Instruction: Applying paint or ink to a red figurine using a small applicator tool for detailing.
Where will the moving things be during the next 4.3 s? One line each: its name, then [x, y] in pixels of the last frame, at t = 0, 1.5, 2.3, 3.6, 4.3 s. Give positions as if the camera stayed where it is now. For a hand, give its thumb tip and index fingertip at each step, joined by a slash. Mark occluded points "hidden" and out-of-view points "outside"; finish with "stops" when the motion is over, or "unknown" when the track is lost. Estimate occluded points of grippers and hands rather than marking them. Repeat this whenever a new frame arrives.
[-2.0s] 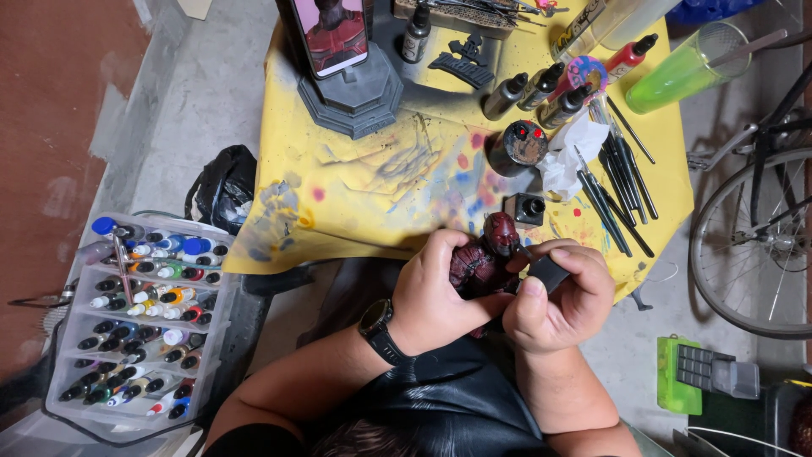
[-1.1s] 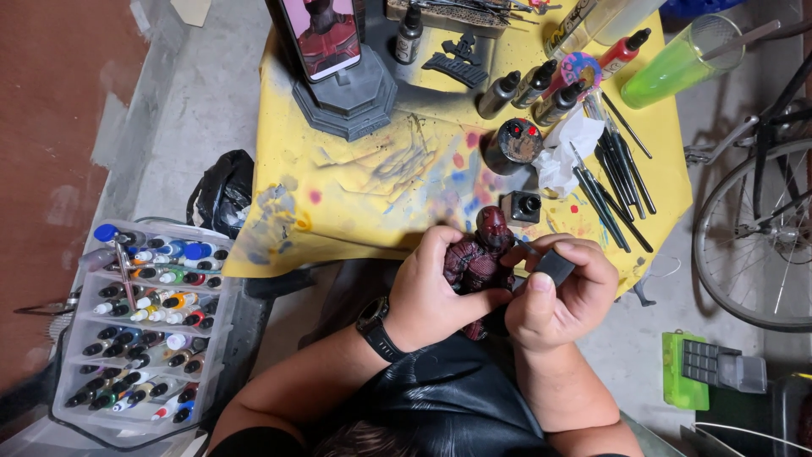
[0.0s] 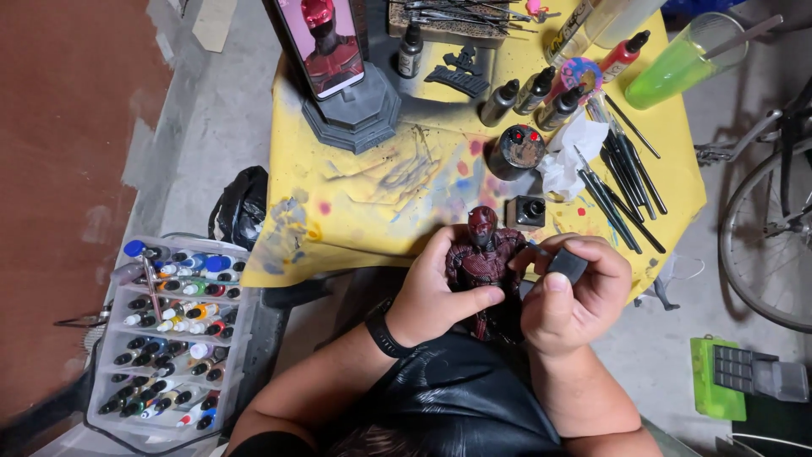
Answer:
black bottle cap with applicator brush: [565, 265] [557, 253] [558, 246] [562, 263] [563, 268]
left hand: [502, 291]/[480, 233] [498, 290]/[468, 246] [502, 290]/[473, 250] [506, 299]/[466, 241] [508, 300]/[462, 241]
right hand: [555, 273]/[573, 250] [547, 260]/[563, 237] [549, 253]/[563, 232] [557, 272]/[569, 246] [557, 278]/[568, 252]

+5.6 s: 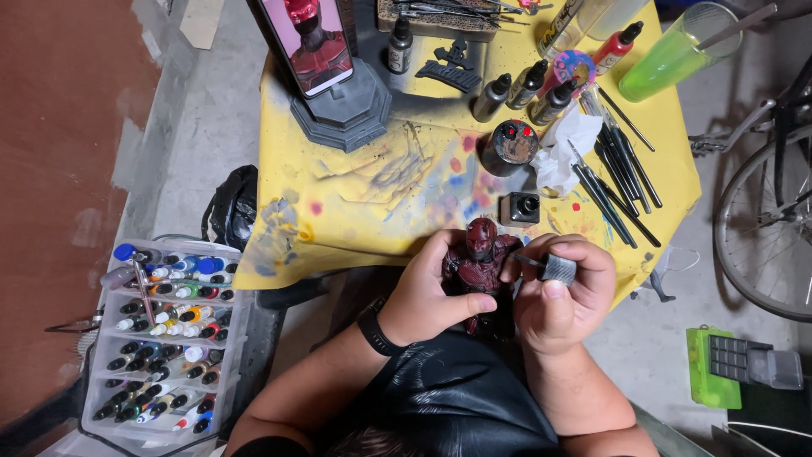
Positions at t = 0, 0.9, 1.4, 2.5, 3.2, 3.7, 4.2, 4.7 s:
dark red figurine: [480, 272] [483, 282] [484, 281] [481, 288] [477, 299] stops
black bottle cap with applicator brush: [557, 269] [556, 275] [564, 268] [546, 254] [543, 274] [534, 268] stops
left hand: [498, 302]/[478, 241] [495, 309]/[483, 246] [494, 310]/[483, 243] [474, 302]/[479, 250] [472, 310]/[482, 262] stops
right hand: [551, 279]/[561, 251] [548, 285]/[562, 259] [555, 278]/[564, 251] [542, 266]/[541, 237] [534, 284]/[542, 256] [526, 276]/[532, 251] stops

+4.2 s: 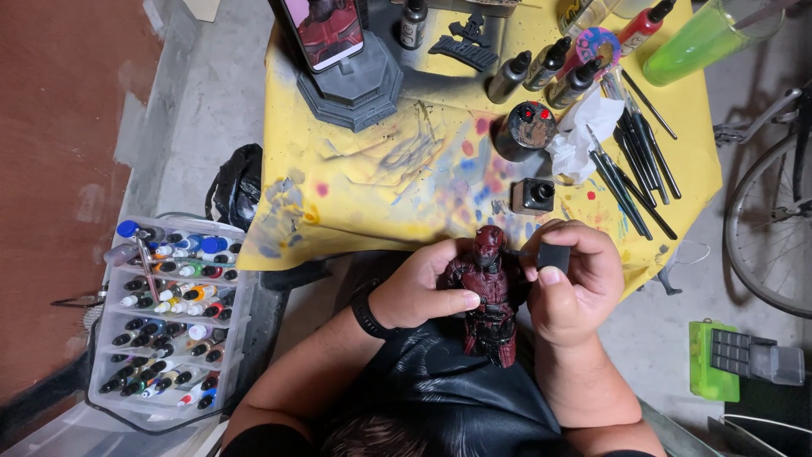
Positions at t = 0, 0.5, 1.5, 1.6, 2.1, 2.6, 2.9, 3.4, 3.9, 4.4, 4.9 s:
black bottle cap with applicator brush: [553, 258] [550, 261] [549, 259] [549, 259] [549, 260] [549, 259] [553, 259] [557, 259] [564, 258] [569, 258] [572, 264]
right hand: [542, 265]/[549, 240] [539, 269]/[547, 243] [536, 267]/[547, 241] [536, 268]/[547, 242] [538, 267]/[547, 242] [538, 266]/[548, 241] [541, 267]/[550, 242] [547, 267]/[553, 242] [560, 269]/[562, 239] [570, 274]/[567, 239] [573, 284]/[569, 250]

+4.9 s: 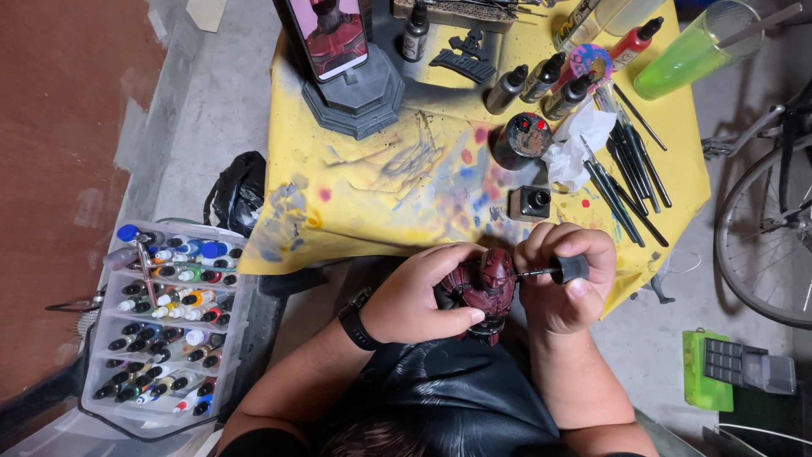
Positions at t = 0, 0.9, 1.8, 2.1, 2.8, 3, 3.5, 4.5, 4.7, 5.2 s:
dark red figurine: [483, 292] [477, 303] [475, 302] [475, 302] [475, 302] [475, 303] [476, 302] [451, 254] [437, 244] [449, 235]
black bottle cap with applicator brush: [568, 268] [545, 263] [544, 260] [544, 261] [543, 261] [545, 261] [554, 258] [551, 257] [538, 257] [540, 226]
left hand: [479, 309]/[494, 258] [467, 307]/[486, 275] [468, 305]/[486, 273] [468, 304]/[485, 273] [469, 302]/[486, 273] [467, 304]/[484, 274] [469, 303]/[486, 271] [449, 270]/[436, 230] [436, 258]/[415, 220] [452, 260]/[411, 222]
right hand: [570, 287]/[566, 255] [538, 273]/[540, 248] [537, 271]/[539, 246] [539, 271]/[540, 247] [536, 271]/[539, 248] [538, 270]/[541, 247] [548, 269]/[549, 243] [553, 270]/[549, 243] [538, 271]/[536, 243] [538, 235]/[546, 210]

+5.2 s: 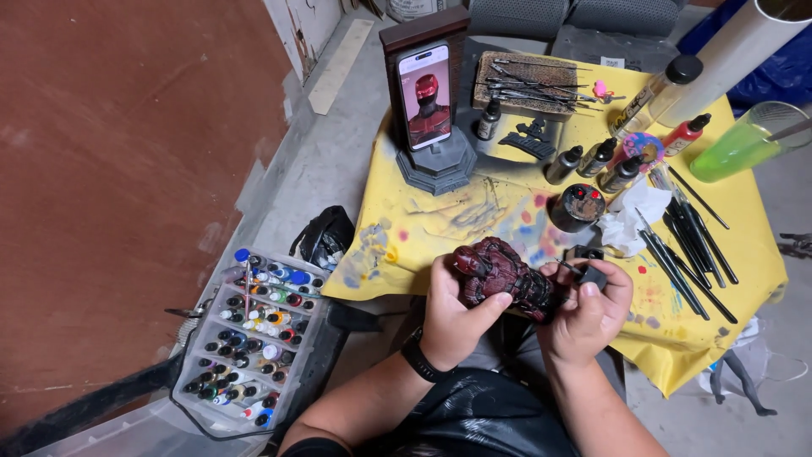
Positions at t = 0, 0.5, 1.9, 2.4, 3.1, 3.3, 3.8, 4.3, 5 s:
dark red figurine: [505, 277] [512, 283] [490, 251] [502, 234] [497, 234] [495, 235] [494, 233] [517, 251] [520, 266]
black bottle cap with applicator brush: [590, 278] [592, 265] [642, 277] [620, 260] [616, 257] [638, 257] [643, 258] [591, 319] [541, 301]
left hand: [507, 297]/[474, 261] [504, 317]/[480, 235] [513, 293]/[460, 220] [526, 273]/[471, 210] [520, 273]/[467, 209] [518, 273]/[465, 209] [519, 272]/[465, 207] [537, 288]/[481, 223] [536, 303]/[490, 250]
right hand: [587, 285]/[596, 265] [586, 270]/[595, 252] [637, 279]/[652, 262] [611, 263]/[620, 244] [615, 265]/[618, 242] [635, 266]/[636, 248] [644, 264]/[643, 249] [579, 330]/[597, 300] [517, 308]/[548, 288]

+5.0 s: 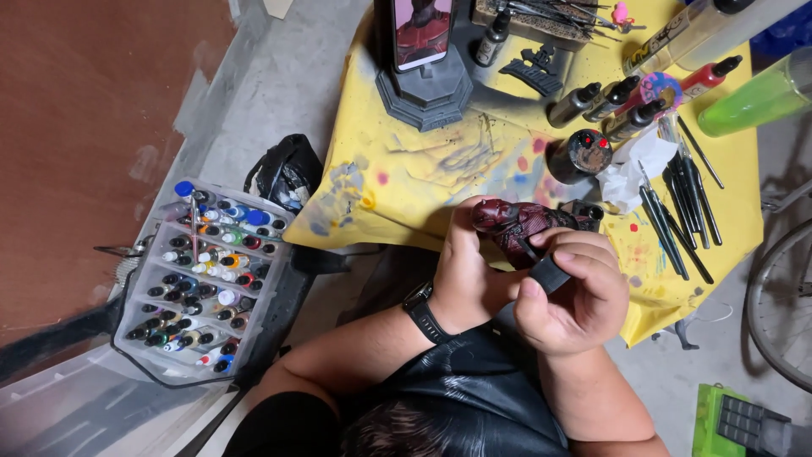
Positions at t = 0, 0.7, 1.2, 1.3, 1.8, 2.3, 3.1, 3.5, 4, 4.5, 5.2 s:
black bottle cap with applicator brush: [549, 272] [541, 256] [538, 253] stops
right hand: [521, 279]/[559, 257] [519, 257]/[554, 242] stops

